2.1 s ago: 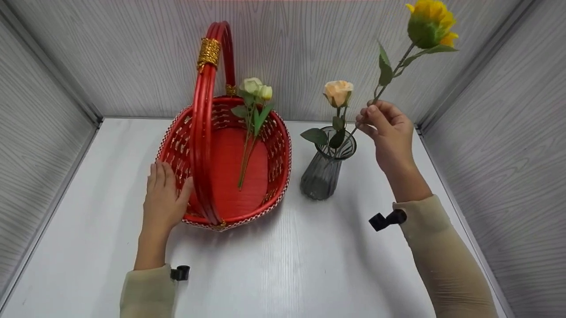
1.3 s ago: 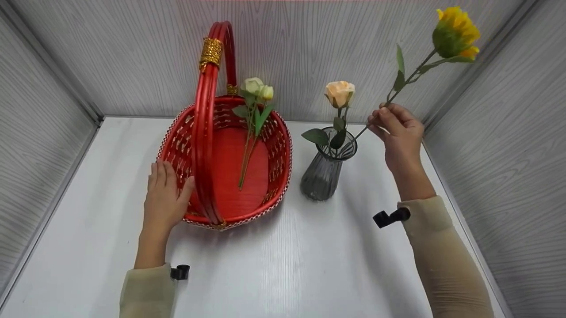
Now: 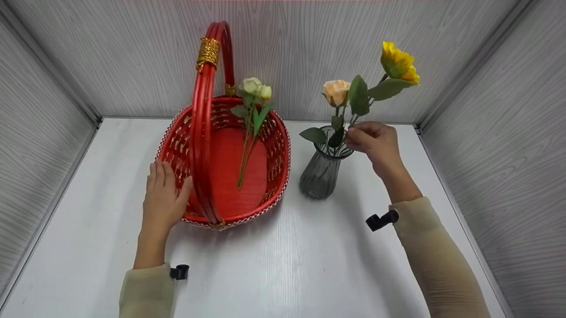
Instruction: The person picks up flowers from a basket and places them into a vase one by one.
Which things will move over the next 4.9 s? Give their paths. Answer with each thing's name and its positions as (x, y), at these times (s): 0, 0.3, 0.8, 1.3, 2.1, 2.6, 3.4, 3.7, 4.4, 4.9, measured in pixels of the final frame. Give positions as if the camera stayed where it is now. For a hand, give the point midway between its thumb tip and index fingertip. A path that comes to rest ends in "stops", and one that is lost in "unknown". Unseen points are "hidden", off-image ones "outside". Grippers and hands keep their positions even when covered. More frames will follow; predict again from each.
yellow sunflower: (377, 90) (376, 93) (362, 120) (365, 120) stops
right hand: (345, 127) (345, 129) (346, 131) (343, 135) (286, 150) (263, 147) (250, 138) (250, 139) (248, 138) (246, 136)

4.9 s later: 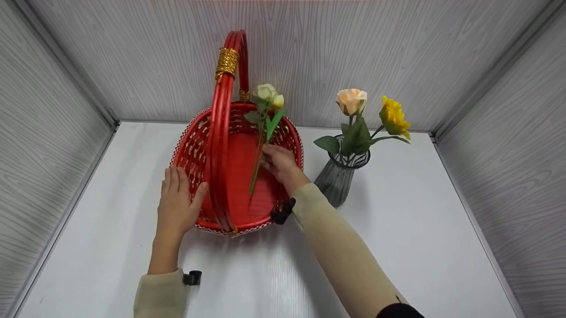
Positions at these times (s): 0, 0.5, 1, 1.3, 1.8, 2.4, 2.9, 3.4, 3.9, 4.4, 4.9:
pale yellow tulip: (270, 131) (270, 134) (262, 131) (262, 125) (277, 122) (296, 127) (318, 129) (345, 131) (368, 134) (403, 132) (426, 134)
right hand: (259, 143) (260, 145) (256, 145) (255, 142) (267, 139) (281, 147) (301, 151) (324, 152) (346, 154) (374, 146) (396, 142)

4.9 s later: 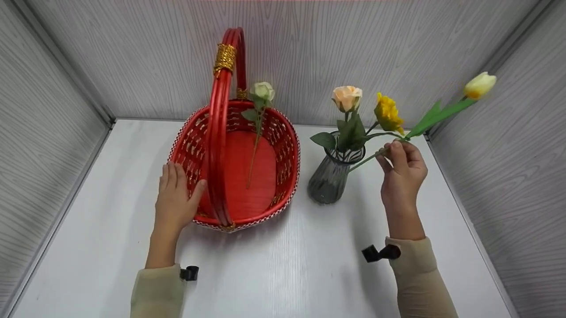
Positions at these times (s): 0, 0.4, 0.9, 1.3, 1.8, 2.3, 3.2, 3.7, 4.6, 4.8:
pale yellow tulip: (419, 129) (434, 131) (447, 135) (433, 134) (415, 134) (396, 128) (387, 132) (381, 140) (372, 146) (372, 146)
right hand: (390, 138) (402, 135) (415, 133) (401, 135) (384, 136) (372, 134) (363, 140) (361, 149) (321, 162) (305, 161)

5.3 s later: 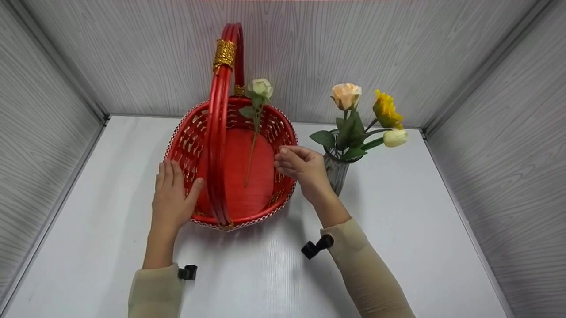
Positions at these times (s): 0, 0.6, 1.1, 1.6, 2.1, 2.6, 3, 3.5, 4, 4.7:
right hand: (277, 147) (261, 135) (256, 137) (256, 135) (256, 137) (254, 139) (253, 138) (252, 134) stops

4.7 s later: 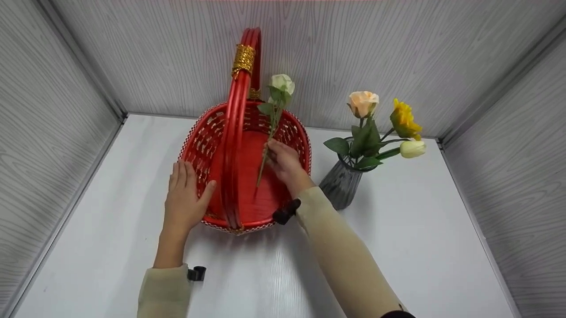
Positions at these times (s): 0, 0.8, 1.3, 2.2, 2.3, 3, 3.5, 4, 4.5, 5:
white rose: (274, 121) (276, 117) (284, 116) (301, 114) (303, 114) (323, 93) (354, 72) (373, 64) (370, 79) (362, 86)
right hand: (264, 137) (267, 137) (274, 138) (289, 143) (291, 143) (309, 130) (336, 110) (357, 102) (357, 115) (354, 124)

